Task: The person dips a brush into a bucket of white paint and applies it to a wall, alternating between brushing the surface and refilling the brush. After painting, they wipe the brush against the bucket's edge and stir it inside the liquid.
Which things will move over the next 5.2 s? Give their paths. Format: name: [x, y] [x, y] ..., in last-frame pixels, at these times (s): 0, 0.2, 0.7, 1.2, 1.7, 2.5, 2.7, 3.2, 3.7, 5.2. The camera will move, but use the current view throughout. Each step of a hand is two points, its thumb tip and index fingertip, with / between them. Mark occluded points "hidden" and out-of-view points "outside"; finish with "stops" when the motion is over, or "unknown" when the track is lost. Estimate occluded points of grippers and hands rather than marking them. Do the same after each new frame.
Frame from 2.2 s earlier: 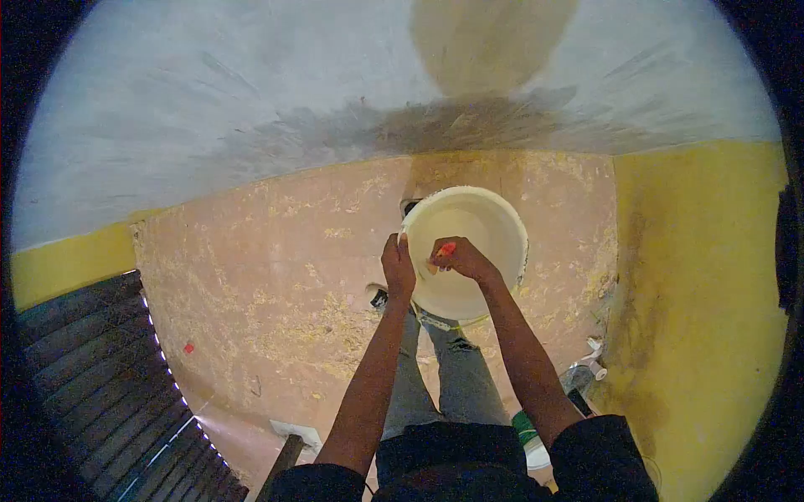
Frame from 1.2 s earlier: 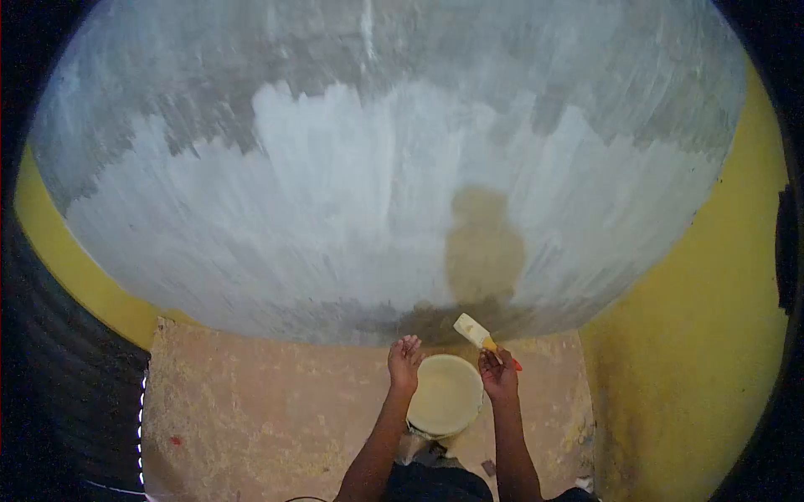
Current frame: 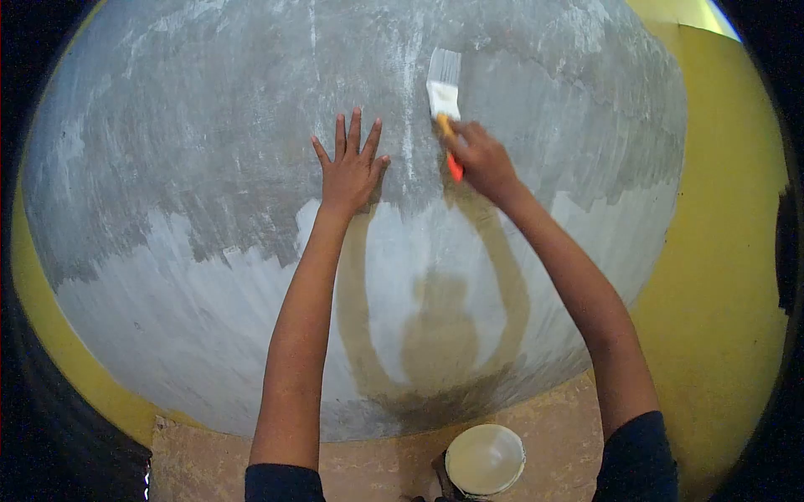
paintbrush with yellow and orange handle: [445, 123] [434, 197] [447, 222] [457, 80] [442, 212] [478, 65] [465, 147] [488, 169] [499, 129] [422, 213]
right hand: [454, 149]/[448, 130] [446, 223]/[440, 209] [461, 240]/[451, 226] [469, 98]/[462, 83] [454, 232]/[440, 217] [488, 81]/[480, 68] [476, 168]/[460, 146] [500, 182]/[496, 173] [506, 148]/[499, 132] [436, 228]/[429, 217]

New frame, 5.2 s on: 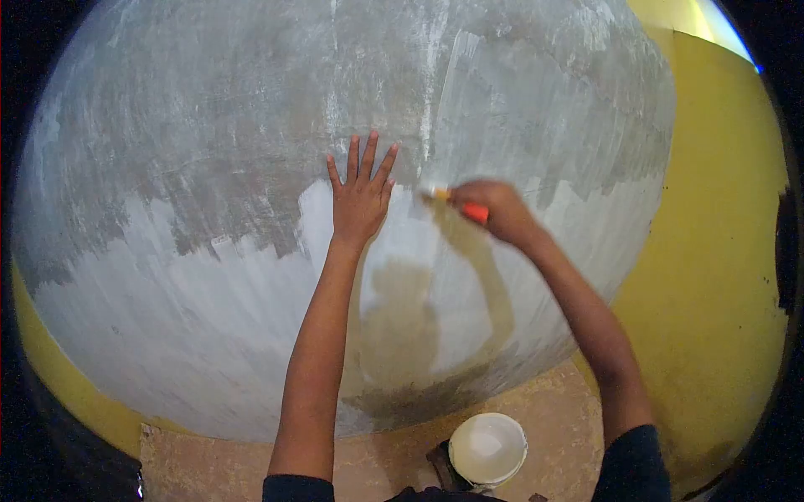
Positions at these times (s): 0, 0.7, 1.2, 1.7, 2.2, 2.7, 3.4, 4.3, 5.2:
paintbrush with yellow and orange handle: [447, 197] [437, 247] [458, 110] [433, 252] [460, 23] [427, 216] [498, 22] [415, 145] [405, 233]
left hand: [392, 180]/[397, 145] [388, 190]/[391, 153] [381, 195]/[386, 153] [386, 188]/[384, 149] [386, 166]/[386, 134] [386, 166]/[385, 138] [381, 166]/[381, 146] [354, 172]/[359, 144] [351, 175]/[352, 155]
right hand: [462, 213]/[454, 201] [450, 263]/[439, 252] [463, 131]/[456, 117] [447, 268]/[434, 254] [468, 43]/[462, 30] [438, 241]/[426, 227] [499, 39]/[498, 26] [430, 155]/[424, 145] [417, 253]/[409, 245]

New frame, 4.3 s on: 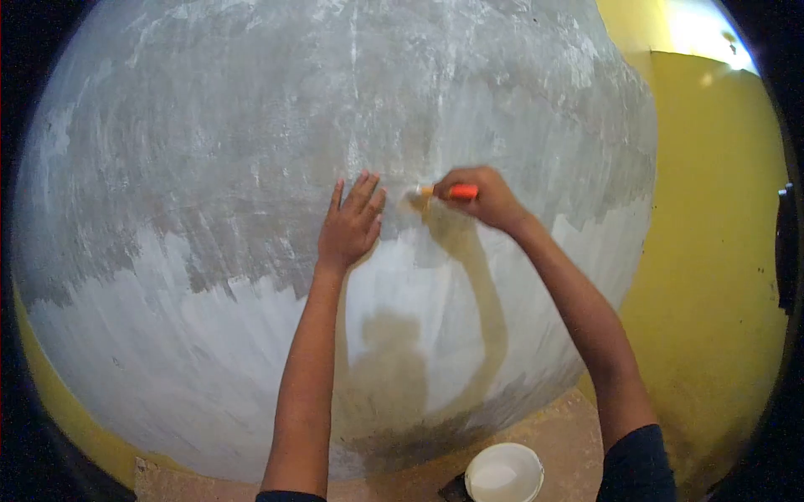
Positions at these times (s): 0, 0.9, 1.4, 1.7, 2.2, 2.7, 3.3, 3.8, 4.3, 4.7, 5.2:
paintbrush with yellow and orange handle: [435, 191] [425, 272] [461, 61] [423, 162] [400, 264] [415, 84] [392, 285] [403, 61] [393, 239] [410, 167] [394, 204]
left hand: [376, 216]/[381, 190] [373, 219]/[374, 201] [373, 218]/[373, 200] [368, 216]/[368, 198] [351, 219]/[353, 198] [347, 220]/[349, 203] stops
right hand: [448, 200]/[442, 191] [436, 290]/[429, 283] [467, 69]/[465, 61] [435, 183]/[421, 164] [415, 280]/[406, 267] [424, 105]/[413, 91] [408, 301]/[398, 293] [409, 66]/[406, 55] [404, 264]/[391, 249] [424, 178]/[418, 168] [403, 227]/[392, 212]

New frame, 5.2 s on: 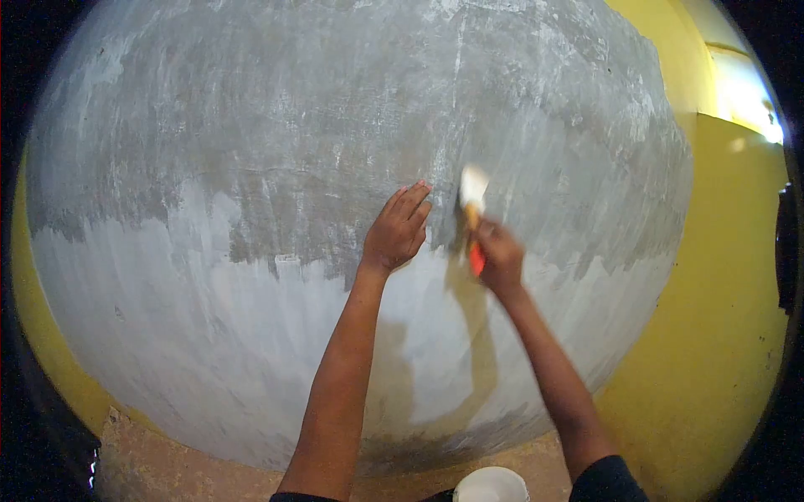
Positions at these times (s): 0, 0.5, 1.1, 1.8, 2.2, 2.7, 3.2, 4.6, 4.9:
paintbrush with yellow and orange handle: [472, 217] [458, 248] [452, 191] [499, 112] [462, 228] [503, 160] [464, 224] [436, 302] [456, 129]
left hand: [421, 220]/[428, 204] [396, 222]/[407, 202] [396, 222]/[405, 202] [394, 221]/[401, 206] [393, 223]/[399, 210] [395, 221]/[399, 208] [392, 224]/[397, 211] [392, 225]/[397, 212] [379, 217]/[380, 200]
right hand: [475, 241]/[470, 224] [470, 260]/[466, 251] [459, 213]/[450, 193] [508, 121]/[507, 113] [463, 251]/[456, 231] [511, 174]/[508, 160] [464, 247]/[460, 229] [446, 318]/[440, 306] [465, 130]/[463, 125]

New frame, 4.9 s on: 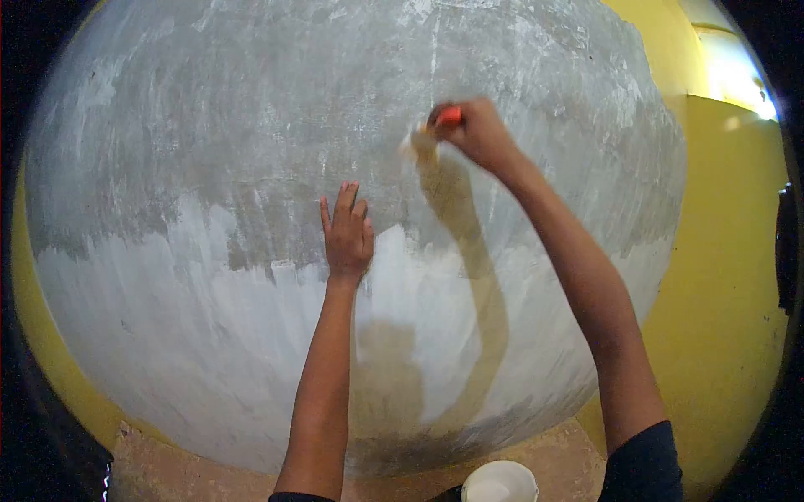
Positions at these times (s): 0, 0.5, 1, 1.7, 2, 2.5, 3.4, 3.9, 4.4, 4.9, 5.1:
paintbrush with yellow and orange handle: [431, 129] [420, 237] [456, 370] [493, 418] [498, 411] [435, 365] [398, 179] [406, 227] [423, 163] [425, 200] [449, 110]
left hand: [365, 219]/[366, 203] [365, 217]/[364, 202] [343, 341]/[347, 341] [434, 424]/[436, 422] [436, 417]/[436, 416] [374, 378]/[378, 376] [350, 247]/[356, 235] [353, 228]/[361, 217] [349, 220]/[355, 207] [350, 219]/[356, 210] unknown
right hand: [439, 130]/[438, 125] [421, 261]/[419, 254] [469, 374]/[470, 370] [508, 418]/[501, 423] [516, 408]/[509, 410] [454, 373]/[447, 369] [399, 211]/[395, 200] [416, 252]/[408, 232] [432, 186]/[420, 169] [434, 215]/[432, 205] [455, 113]/[456, 106]

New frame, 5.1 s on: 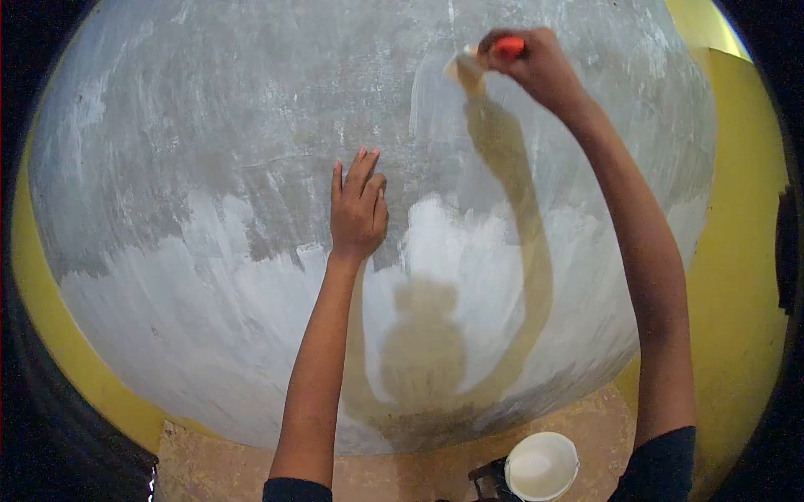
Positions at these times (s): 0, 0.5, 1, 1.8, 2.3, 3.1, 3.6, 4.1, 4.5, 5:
paintbrush with yellow and orange handle: [480, 55] [420, 182] [439, 179] [416, 223] [447, 77] [462, 71] [453, 177] [491, 34] [421, 198] [484, 103]
right hand: [487, 58]/[487, 51] [418, 211]/[419, 206] [448, 201]/[442, 185] [432, 246]/[419, 235] [460, 99]/[449, 78] [477, 85]/[467, 70] [471, 198]/[462, 184] [493, 45]/[490, 33] [436, 227]/[426, 216] [493, 114]/[491, 99]

